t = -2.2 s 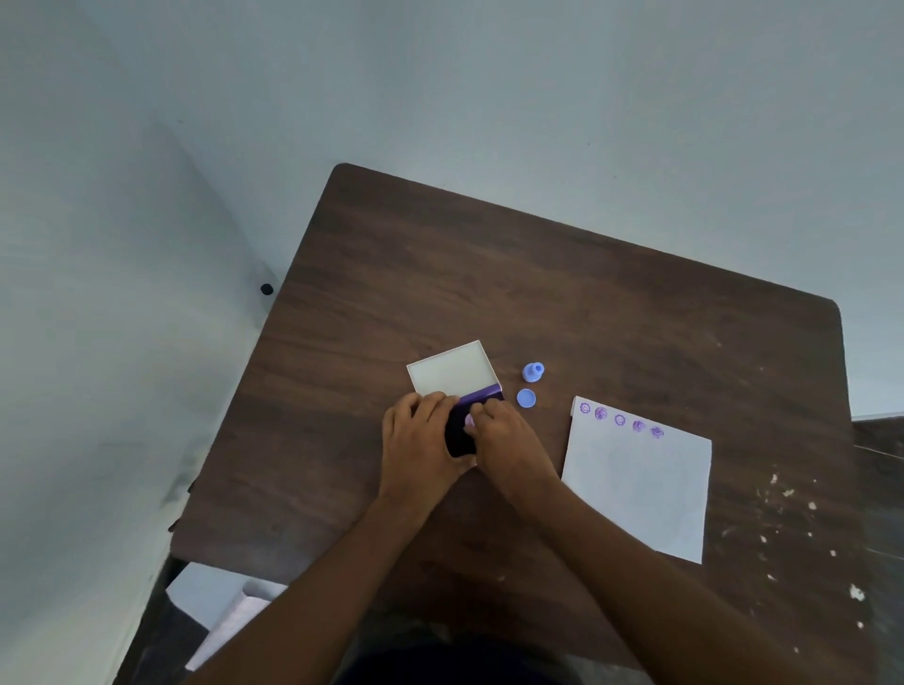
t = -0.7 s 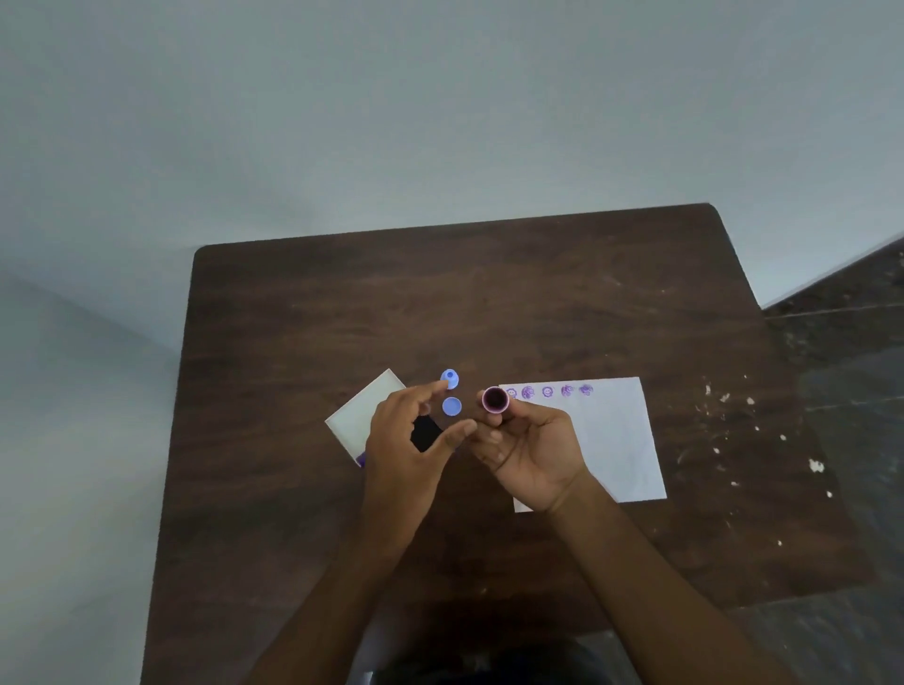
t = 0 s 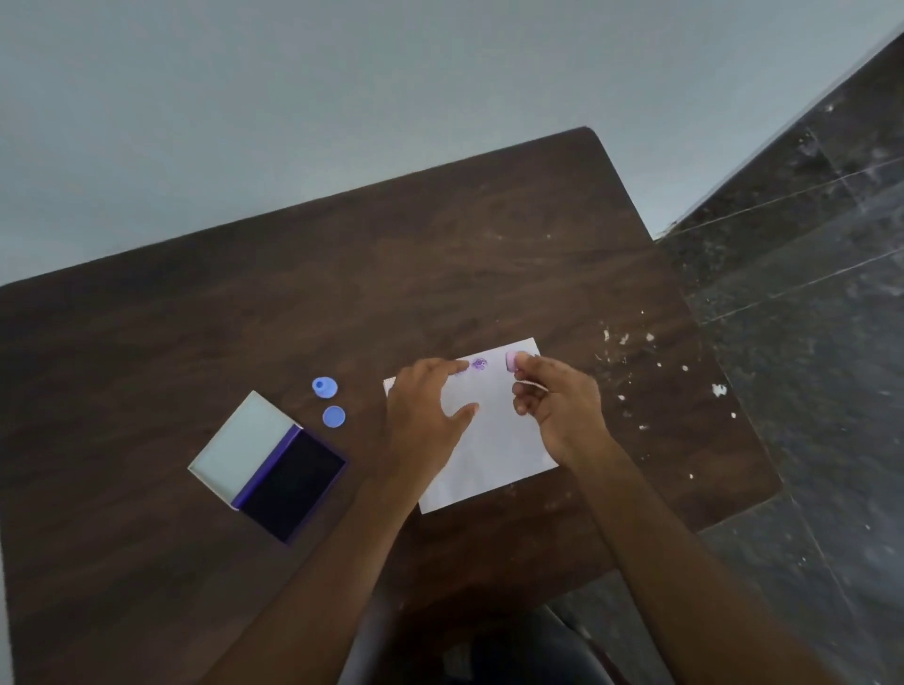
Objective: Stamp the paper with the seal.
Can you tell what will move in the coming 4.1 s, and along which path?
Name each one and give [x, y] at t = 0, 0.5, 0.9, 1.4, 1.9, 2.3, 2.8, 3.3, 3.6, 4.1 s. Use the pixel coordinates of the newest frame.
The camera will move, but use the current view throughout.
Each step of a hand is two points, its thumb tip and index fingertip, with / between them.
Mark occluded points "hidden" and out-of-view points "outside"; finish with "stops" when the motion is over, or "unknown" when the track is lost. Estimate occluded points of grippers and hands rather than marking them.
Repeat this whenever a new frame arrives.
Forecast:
left hand: [482, 401]/[459, 366] [497, 391]/[474, 356] stops
right hand: [518, 354]/[511, 363] [498, 355]/[511, 354] [494, 359]/[506, 357] [493, 358]/[504, 359] [491, 355]/[504, 359] [489, 356]/[502, 358] [488, 357]/[503, 359] [489, 357]/[503, 359] [490, 356]/[505, 360] [506, 342]/[513, 348]

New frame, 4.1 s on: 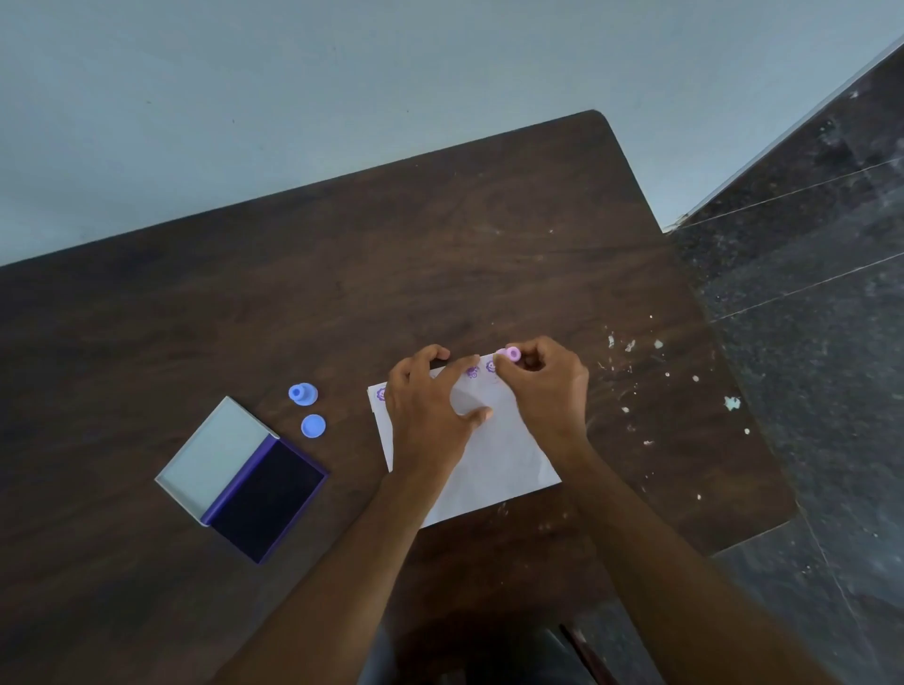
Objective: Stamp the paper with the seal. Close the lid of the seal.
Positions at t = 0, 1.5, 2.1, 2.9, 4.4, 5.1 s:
pink seal stamp: [511, 354] [445, 382] [420, 401] [409, 404] [296, 446] [274, 448]
round blue seal lid: [312, 425] [312, 425] [283, 405] [277, 405] [269, 459] [267, 447]
left hand: [492, 401]/[467, 356] [328, 442]/[328, 437] [323, 421]/[297, 422] [285, 405]/[269, 381] [278, 466]/[246, 372] [268, 457]/[221, 382]
right hand: [501, 349]/[508, 355] [447, 382]/[415, 377] [425, 401]/[394, 395] [411, 404]/[384, 399] [312, 427]/[285, 437] [278, 439]/[267, 437]

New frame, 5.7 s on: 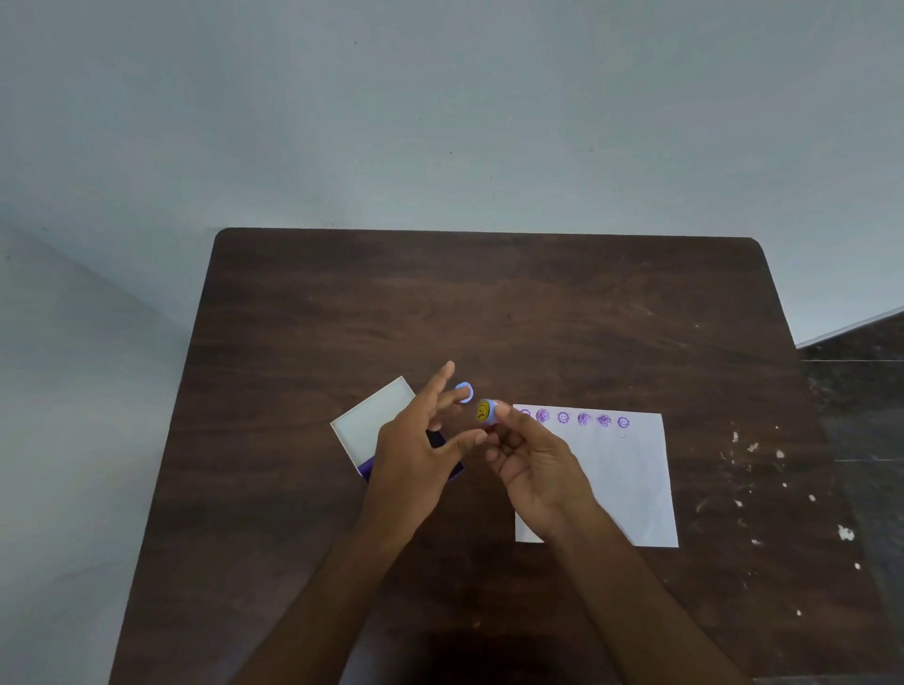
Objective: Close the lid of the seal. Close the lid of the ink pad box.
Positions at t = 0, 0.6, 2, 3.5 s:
pink seal stamp: [497, 411] [480, 407] stops
purple ink pad box with white hinged lid: [379, 438] [379, 438] [380, 452] [396, 474]
left hand: [486, 431]/[451, 364] [407, 424]/[405, 399] [339, 454]/[342, 439] [369, 496]/[356, 481]
right hand: [495, 410]/[483, 408] [479, 397]/[483, 397] [419, 418]/[418, 392] [438, 448]/[442, 450]

